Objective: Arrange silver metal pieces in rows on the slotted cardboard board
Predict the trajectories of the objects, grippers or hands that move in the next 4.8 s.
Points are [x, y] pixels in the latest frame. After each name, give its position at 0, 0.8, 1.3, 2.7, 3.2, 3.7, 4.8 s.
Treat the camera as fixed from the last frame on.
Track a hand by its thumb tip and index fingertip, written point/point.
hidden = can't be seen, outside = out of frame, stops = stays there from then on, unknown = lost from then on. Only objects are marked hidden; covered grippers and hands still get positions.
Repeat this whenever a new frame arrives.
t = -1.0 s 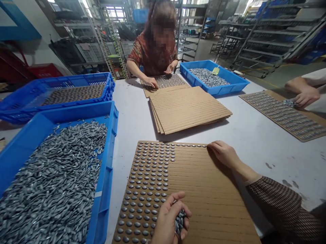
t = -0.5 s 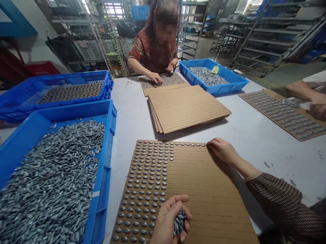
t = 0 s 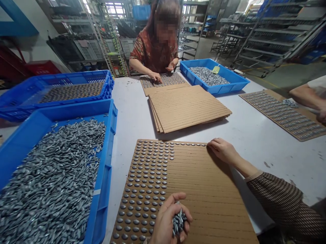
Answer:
handful of silver metal pieces: [178, 222] [177, 216] [175, 214] [182, 218] [175, 212] [177, 215] [181, 220]
left hand: [182, 204]/[184, 197] [185, 201]/[184, 204] [184, 201]/[181, 202] [186, 201]/[184, 200] [188, 206]/[184, 202] [180, 196]/[181, 195] [184, 201]/[183, 198]
right hand: [210, 145]/[208, 147] [207, 169]/[204, 167] [188, 203]/[185, 206] [217, 147]/[214, 147] [190, 206]/[188, 208] [211, 174]/[207, 172] [224, 152]/[219, 149]

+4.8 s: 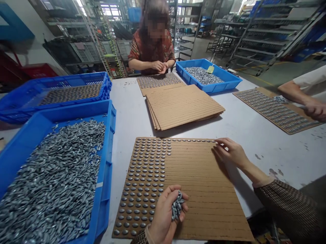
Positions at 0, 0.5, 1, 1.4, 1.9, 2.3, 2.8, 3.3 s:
handful of silver metal pieces: [177, 206] [170, 212] [165, 211] [167, 215] [166, 213] [170, 213] stops
left hand: [179, 189]/[179, 188] [173, 190]/[173, 196] [168, 191]/[170, 195] [172, 195]/[172, 198] [169, 191]/[172, 193] [170, 199]/[174, 194] [172, 194]/[175, 197] [171, 192]/[177, 194]
right hand: [217, 145]/[213, 143] [180, 200]/[175, 199] [172, 199]/[170, 197] [176, 198]/[172, 197] [175, 192]/[171, 193] [178, 146]/[176, 148] stops

